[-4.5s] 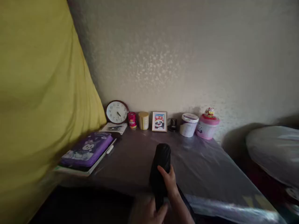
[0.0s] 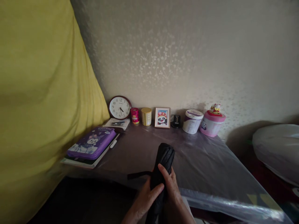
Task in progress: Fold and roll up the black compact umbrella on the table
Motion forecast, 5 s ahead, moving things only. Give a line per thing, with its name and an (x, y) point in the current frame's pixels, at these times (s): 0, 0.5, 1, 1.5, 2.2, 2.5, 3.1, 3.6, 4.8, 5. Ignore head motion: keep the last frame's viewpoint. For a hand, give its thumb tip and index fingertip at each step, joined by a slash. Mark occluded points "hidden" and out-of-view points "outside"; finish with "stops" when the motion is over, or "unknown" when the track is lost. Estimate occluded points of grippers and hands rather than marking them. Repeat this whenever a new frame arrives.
black compact umbrella: (160, 177) (160, 178) (160, 179) (160, 179) (150, 181) (150, 181) (151, 182) (151, 182) (154, 180) (151, 177)

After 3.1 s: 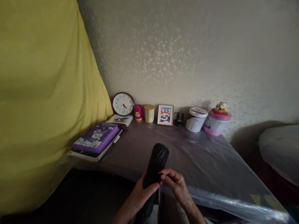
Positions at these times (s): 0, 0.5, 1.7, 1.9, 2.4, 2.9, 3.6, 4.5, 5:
black compact umbrella: (153, 177) (153, 177) (155, 175) (153, 173) (149, 170) (156, 171) (156, 172) (156, 166) (156, 166)
left hand: (159, 182)/(157, 173) (157, 181)/(155, 172) (158, 181)/(158, 174) (157, 177)/(155, 170) (148, 170)/(151, 175) (153, 171)/(158, 181) (148, 169)/(158, 180) (147, 166)/(152, 182) unknown
right hand: (161, 176)/(159, 175) (156, 177)/(156, 172) (168, 155)/(169, 150) (162, 166)/(159, 159) (169, 165)/(168, 169) (163, 161)/(159, 160) (165, 166)/(159, 166) (170, 165)/(172, 154) (166, 169)/(156, 156)

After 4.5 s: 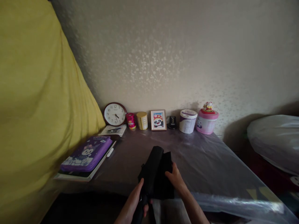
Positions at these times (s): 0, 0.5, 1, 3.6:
black compact umbrella: (153, 175) (152, 175) (153, 175) (159, 168)
right hand: (167, 171)/(168, 159) (163, 176)/(152, 164) (178, 176)/(169, 168) unknown

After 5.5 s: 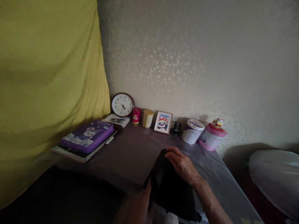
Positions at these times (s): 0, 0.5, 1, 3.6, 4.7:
right hand: (169, 156)/(165, 157) (159, 155)/(158, 157) (156, 157)/(153, 158) (199, 187)/(191, 179) (157, 163)/(154, 164)

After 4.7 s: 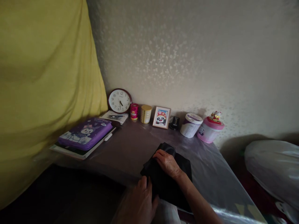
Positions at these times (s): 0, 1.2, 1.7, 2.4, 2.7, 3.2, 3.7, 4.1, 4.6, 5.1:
left hand: (152, 194)/(151, 180) (156, 194)/(159, 171) (155, 195)/(158, 172) (155, 195)/(157, 172) (154, 195)/(157, 172) (153, 192)/(158, 174) (158, 185)/(157, 172) (155, 184)/(158, 172) (152, 185)/(159, 176) (152, 186)/(156, 179)
right hand: (157, 157)/(153, 158) (157, 160)/(155, 161) (162, 151)/(159, 151) (164, 152)/(161, 150) (173, 152)/(170, 150) (190, 169)/(188, 170) (188, 171)/(187, 171) (184, 159)/(182, 156) (165, 150)/(166, 147) (159, 152)/(161, 147)

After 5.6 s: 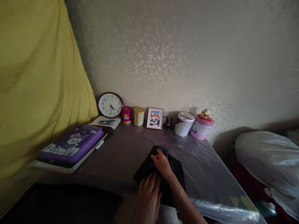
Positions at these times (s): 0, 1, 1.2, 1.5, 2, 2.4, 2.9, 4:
left hand: (159, 192)/(161, 177) (155, 190)/(158, 177) (152, 189)/(154, 174) (153, 189)/(152, 173) stops
right hand: (152, 155)/(153, 149) (159, 146)/(159, 147) (157, 153)/(155, 154) (154, 156)/(152, 156) (161, 148)/(158, 147) (167, 150)/(164, 147) (182, 165)/(179, 163) (179, 165)/(177, 165)

